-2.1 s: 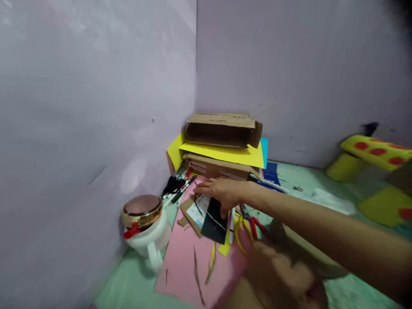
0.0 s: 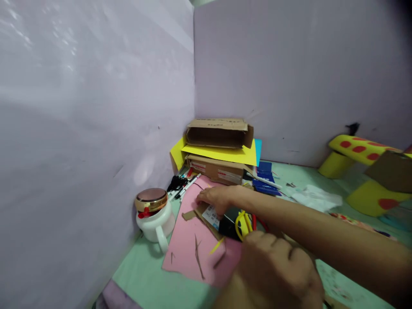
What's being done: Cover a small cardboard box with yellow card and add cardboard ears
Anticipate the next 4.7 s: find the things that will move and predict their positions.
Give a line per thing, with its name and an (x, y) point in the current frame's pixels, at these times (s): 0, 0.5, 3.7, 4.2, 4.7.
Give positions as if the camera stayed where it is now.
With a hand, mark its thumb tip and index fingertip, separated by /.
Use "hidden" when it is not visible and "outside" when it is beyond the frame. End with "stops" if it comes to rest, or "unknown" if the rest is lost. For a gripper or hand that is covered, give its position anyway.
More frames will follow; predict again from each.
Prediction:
pink card sheet: (193, 240) (206, 242) (297, 266) (304, 235) (321, 256)
red and yellow scissors: (245, 223) (255, 228) (282, 227) stops
black card piece: (229, 225) (245, 228) (258, 213) stops
flat cardboard piece with white label: (210, 216) (219, 213) stops
left hand: (302, 264)/(298, 272) (190, 260)/(179, 250) (201, 249)/(192, 256) unknown
right hand: (218, 219)/(198, 205) (227, 210)/(213, 204) (332, 224)/(342, 229) outside/(296, 212) (364, 308)/(310, 252)

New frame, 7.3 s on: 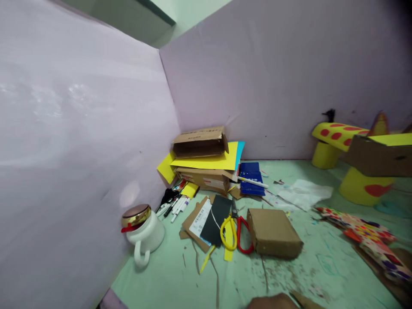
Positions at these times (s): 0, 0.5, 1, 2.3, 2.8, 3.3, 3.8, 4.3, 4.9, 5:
rectangular piece of yellow card: (190, 190) (191, 189) (188, 183) (235, 256) (234, 256) (232, 255) (231, 255) (283, 273) (273, 216) (269, 212)
red and yellow scissors: (236, 230) (236, 230) (236, 230) (236, 230) (236, 230) (195, 224) (194, 208) stops
black card piece: (216, 220) (216, 220) (216, 220) (205, 214) (188, 221) (179, 199) stops
flat cardboard piece with white label: (198, 221) (198, 221) (198, 221) (191, 211) (179, 210) (169, 192) stops

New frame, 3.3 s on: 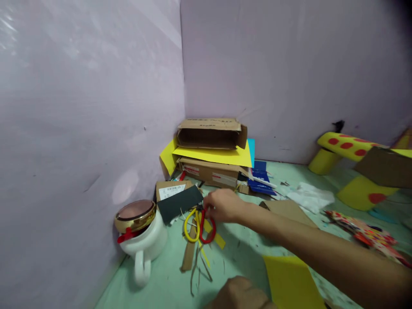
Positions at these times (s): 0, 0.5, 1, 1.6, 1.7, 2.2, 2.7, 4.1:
rectangular piece of yellow card: (258, 263) (261, 265) (287, 267) (269, 210) (265, 207) (262, 223) (265, 227) (266, 231)
red and yellow scissors: (200, 223) (201, 205) stops
right hand: (209, 214)/(206, 210) (245, 202)/(239, 204) (384, 299)/(347, 301) (333, 243)/(319, 243) (326, 239)/(311, 237) (326, 234)/(315, 232) (333, 234)/(321, 234) (322, 232)/(323, 250)

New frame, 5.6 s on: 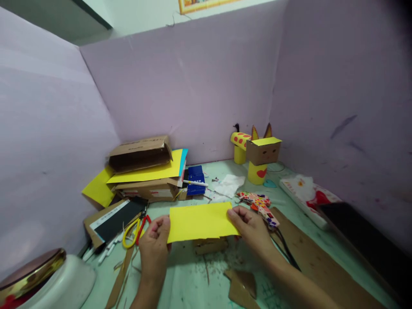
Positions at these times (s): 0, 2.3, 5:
rectangular piece of yellow card: (202, 221) (281, 188) (176, 223)
red and yellow scissors: (137, 229) (241, 278) (155, 230)
left hand: (170, 219)/(168, 220) (238, 306)/(252, 276) (174, 229)/(155, 220)
right hand: (228, 212)/(230, 221) (267, 194)/(266, 193) (221, 204)/(222, 197)

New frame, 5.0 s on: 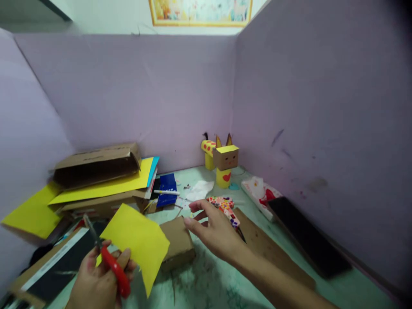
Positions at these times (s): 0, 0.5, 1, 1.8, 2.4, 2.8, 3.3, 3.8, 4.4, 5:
rectangular piece of yellow card: (137, 243) (149, 248) (160, 252) (171, 242) (169, 242) (169, 268) outside (177, 220) (181, 231) (180, 238)
red and yellow scissors: (108, 257) (103, 259) (98, 261) (113, 259) (110, 258) (97, 274) (133, 275) (116, 265) (122, 267) (138, 260)
small cardboard box: (175, 242) (173, 232) (174, 257) stops
right hand: (185, 214)/(188, 206) (159, 299)/(164, 245) (187, 241)/(186, 245) (193, 228)/(195, 230) (191, 229)/(195, 231) (187, 229)/(190, 230) (171, 259)/(170, 252) (195, 220)/(197, 213) (204, 238)/(205, 232) (206, 244)/(203, 235)

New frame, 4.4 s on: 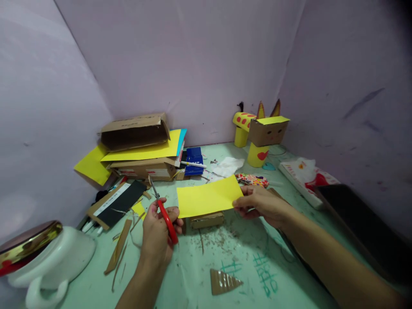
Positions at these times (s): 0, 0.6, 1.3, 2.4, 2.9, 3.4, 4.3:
rectangular piece of yellow card: (209, 197) (207, 203) (153, 193) (163, 202) (166, 204) (174, 198) (174, 198)
red and yellow scissors: (163, 213) (173, 211) (116, 222) (123, 219) (128, 217) (138, 212) (148, 233)
small cardboard box: (207, 220) (207, 220) (207, 220) (209, 198) (205, 197) (211, 198) (214, 199)
left hand: (182, 206)/(165, 200) (186, 209)/(172, 202) (134, 204)/(121, 204) (144, 205)/(132, 204) (147, 206)/(137, 204) (151, 203)/(140, 201) (201, 182)/(198, 174)
right hand: (236, 206)/(237, 201) (236, 212)/(234, 204) (224, 204)/(234, 184) (209, 215)/(206, 182) (201, 218)/(196, 185) (219, 207)/(221, 163) (227, 177)/(221, 172)

